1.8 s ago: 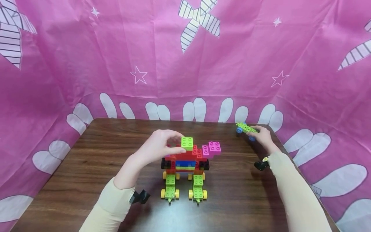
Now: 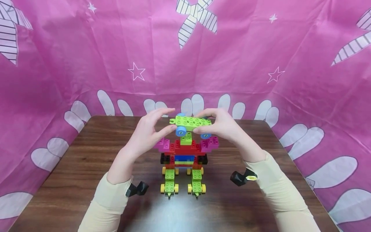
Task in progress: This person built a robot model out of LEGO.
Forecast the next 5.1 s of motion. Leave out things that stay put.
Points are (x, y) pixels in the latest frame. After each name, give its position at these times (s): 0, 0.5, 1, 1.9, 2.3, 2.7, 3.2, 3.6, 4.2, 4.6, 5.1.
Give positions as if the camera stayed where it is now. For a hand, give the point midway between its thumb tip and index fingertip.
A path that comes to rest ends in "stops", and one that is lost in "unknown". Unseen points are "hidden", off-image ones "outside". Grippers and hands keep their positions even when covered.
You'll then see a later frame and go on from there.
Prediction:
lime green LEGO car base with blue wheels: (192, 124) (187, 131) stops
left hand: (179, 120) (180, 127) (180, 130) stops
right hand: (198, 125) (191, 132) (189, 134) stops

